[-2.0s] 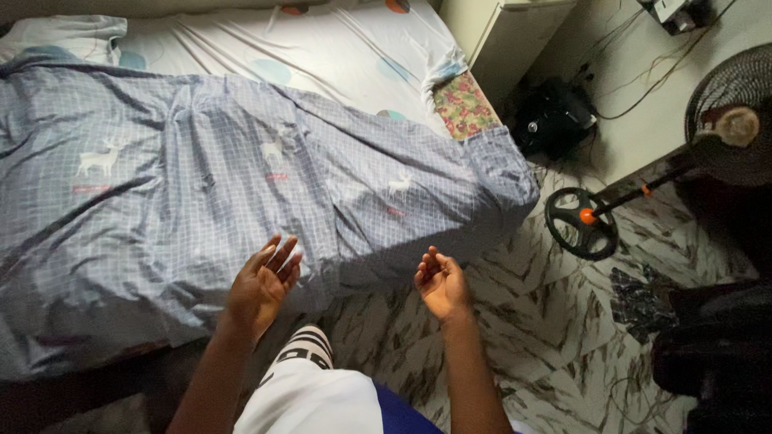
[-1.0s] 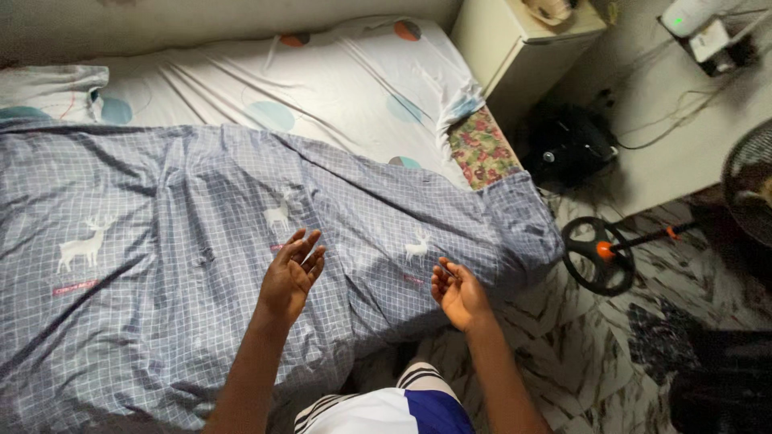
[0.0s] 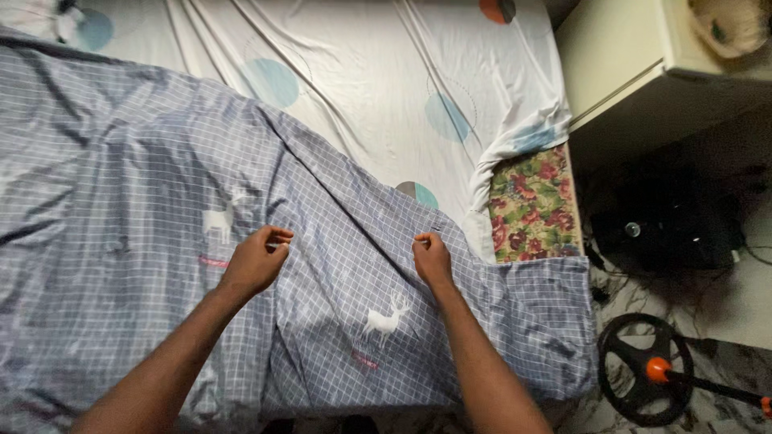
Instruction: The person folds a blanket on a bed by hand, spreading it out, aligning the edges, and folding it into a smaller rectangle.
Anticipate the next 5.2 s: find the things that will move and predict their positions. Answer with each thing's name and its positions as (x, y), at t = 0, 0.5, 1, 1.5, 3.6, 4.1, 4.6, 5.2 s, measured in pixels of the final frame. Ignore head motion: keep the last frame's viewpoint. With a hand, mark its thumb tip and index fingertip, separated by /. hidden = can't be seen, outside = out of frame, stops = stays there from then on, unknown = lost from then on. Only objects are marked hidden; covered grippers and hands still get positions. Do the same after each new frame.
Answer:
blue-grey checked blanket with deer print: (223, 247) (229, 241) (285, 249) (313, 233) (370, 170) (374, 161) (378, 158) (362, 199)
left hand: (285, 245)/(288, 235) (304, 221)/(304, 209) (301, 153)/(301, 115) (301, 140)/(303, 124) unknown
right hand: (417, 245)/(420, 241) (418, 218)/(427, 201) (448, 205)/(446, 197) (451, 214)/(448, 211) (505, 48)/(512, 49) (465, 77)/(486, 64) (460, 83)/(485, 67) (423, 177)/(447, 155)

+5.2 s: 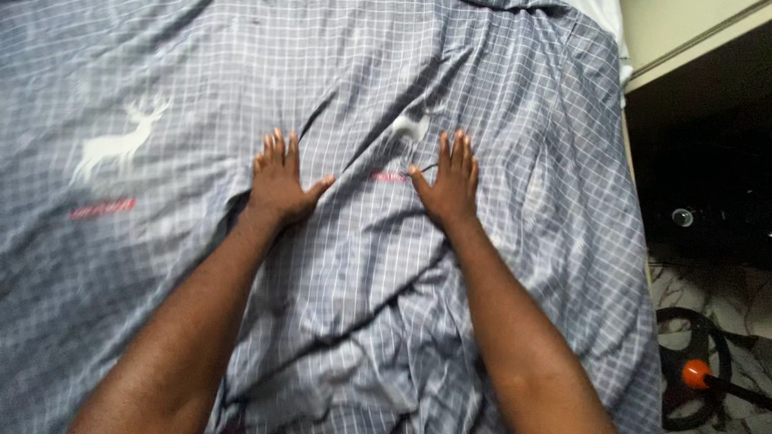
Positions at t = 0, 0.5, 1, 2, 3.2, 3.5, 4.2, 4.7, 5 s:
blue-grey checked blanket with deer print: (326, 205) (282, 271) (242, 304) (307, 333) (411, 343) (436, 384) (405, 349) (306, 349) (268, 350)
left hand: (331, 176)/(287, 132) (327, 346)/(288, 293) outside/(278, 380) outside outside outside (483, 423)/(474, 412) (328, 427)/(329, 417) outside/(246, 423)
right hand: (413, 168)/(448, 132) (395, 325)/(425, 283) outside/(446, 405) outside (601, 407)/(590, 399) (745, 417)/(747, 426) outside outside/(439, 428) (405, 417)/(384, 411)

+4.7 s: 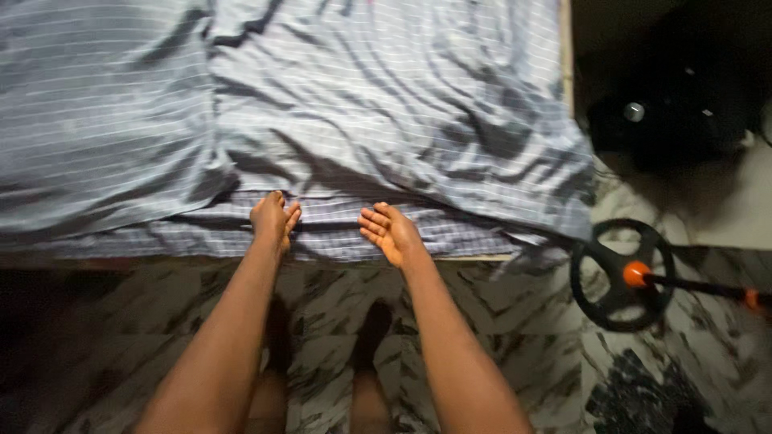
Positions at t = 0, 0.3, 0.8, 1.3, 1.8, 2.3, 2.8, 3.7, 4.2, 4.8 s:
blue-grey checked blanket with deer print: (265, 121) (235, 126) (171, 108) (123, 72) (96, 69) (36, 41) outside outside outside (220, 69)
left hand: (279, 195)/(282, 196) (197, 194)/(213, 194) (140, 201)/(158, 197) (141, 203)/(166, 196) (113, 211)/(147, 206) (83, 223)/(117, 217) (103, 253)/(125, 249) (83, 296)/(114, 292) (73, 269)/(109, 256) (177, 245)/(214, 227)
right hand: (382, 205)/(373, 205) (343, 188)/(329, 196) (353, 192)/(349, 188) (356, 206)/(342, 215) (271, 167)/(243, 170) (335, 183)/(317, 170) (341, 259)/(329, 254) (324, 297)/(315, 296) (323, 317)/(325, 308) (432, 331)/(422, 309)

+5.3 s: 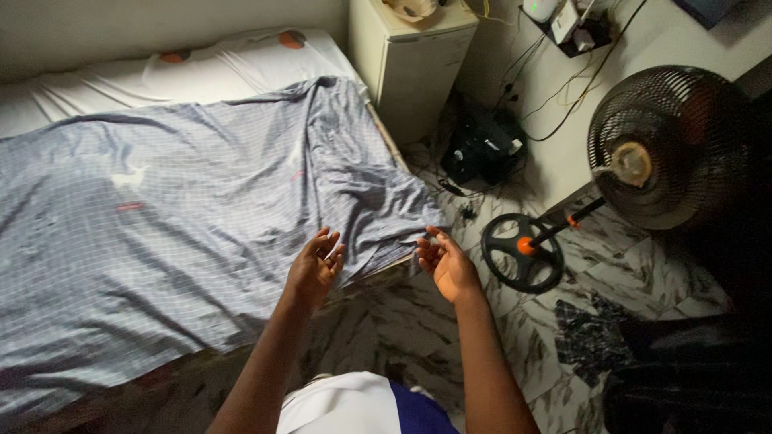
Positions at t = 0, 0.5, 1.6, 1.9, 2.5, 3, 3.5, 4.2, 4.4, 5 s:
blue-grey checked blanket with deer print: (181, 229) (181, 229) (181, 229) (181, 229) (181, 229) (181, 229) (181, 229) (305, 174) stops
left hand: (324, 240)/(328, 230) (398, 193)/(399, 186) (375, 101)/(369, 102) (379, 100)/(373, 99) (389, 120)/(384, 117) (386, 140)/(380, 139) (367, 136)/(364, 143) (356, 158)/(348, 188) (357, 165)/(354, 195) (364, 179)/(365, 191)
right hand: (443, 236)/(430, 230) (506, 195)/(488, 190) (436, 71)/(423, 75) (416, 53)/(405, 61) (410, 60)/(401, 72) (405, 60)/(397, 71) (359, 76)/(355, 84) (344, 95)/(347, 98) (344, 92)/(344, 94) (344, 85)/(345, 87)

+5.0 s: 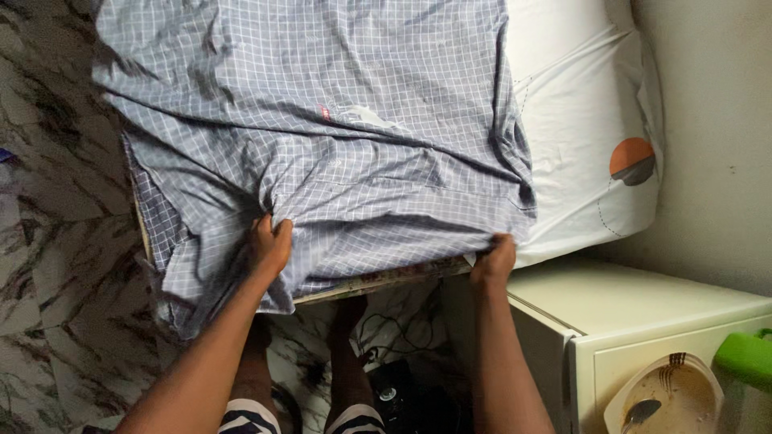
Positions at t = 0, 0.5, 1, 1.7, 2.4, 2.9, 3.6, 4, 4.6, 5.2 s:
blue-grey checked blanket with deer print: (314, 133) (305, 119) (311, 135) (312, 150) (324, 156) (319, 140) (334, 175) (340, 148) (325, 141) (329, 144)
left hand: (286, 222)/(273, 219) (265, 223)/(252, 222) (277, 275)/(244, 248) (268, 265)/(222, 252) (220, 269)/(215, 270) (223, 271)/(222, 274) (241, 350)/(239, 352) (226, 284)/(212, 277) (259, 287)/(257, 291) (219, 272)/(205, 266)
right hand: (498, 234)/(493, 236) (493, 227)/(471, 224) (536, 269)/(551, 269) (479, 271)/(472, 277) (447, 278)/(449, 275) (542, 243)/(526, 232) (500, 304)/(519, 299) (414, 265)/(427, 251) (259, 309)/(271, 285) (240, 290)/(248, 278)

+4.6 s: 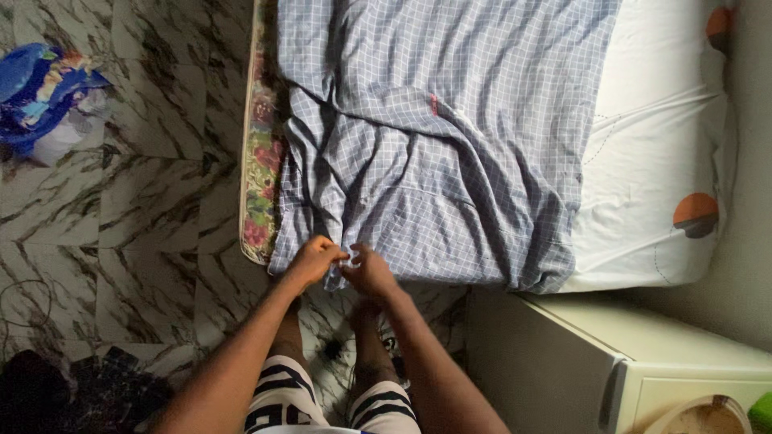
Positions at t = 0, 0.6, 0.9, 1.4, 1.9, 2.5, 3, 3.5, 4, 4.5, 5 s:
blue-grey checked blanket with deer print: (434, 133) (436, 136) (439, 131) (441, 89) (413, 40) (380, 6) (365, 47) (382, 100) (379, 129) (385, 133) (366, 139)
left hand: (338, 250)/(333, 254) (303, 229)/(291, 221) (310, 243)/(303, 243) (316, 262)/(309, 259) (311, 182)/(310, 186) (295, 185)/(319, 203) (307, 224)/(317, 233) (378, 210)/(396, 239) (318, 224)/(323, 219) (300, 206)/(300, 206) (296, 211)/(300, 217)
right hand: (343, 268)/(353, 250) (331, 247)/(336, 239) (326, 234)/(330, 236) (322, 252)/(330, 254) (288, 246)/(305, 248) (320, 382)/(330, 372) (329, 413)/(340, 395) (409, 413)/(421, 404) (293, 262)/(312, 274) (295, 269)/(307, 278) (255, 277)/(255, 280)

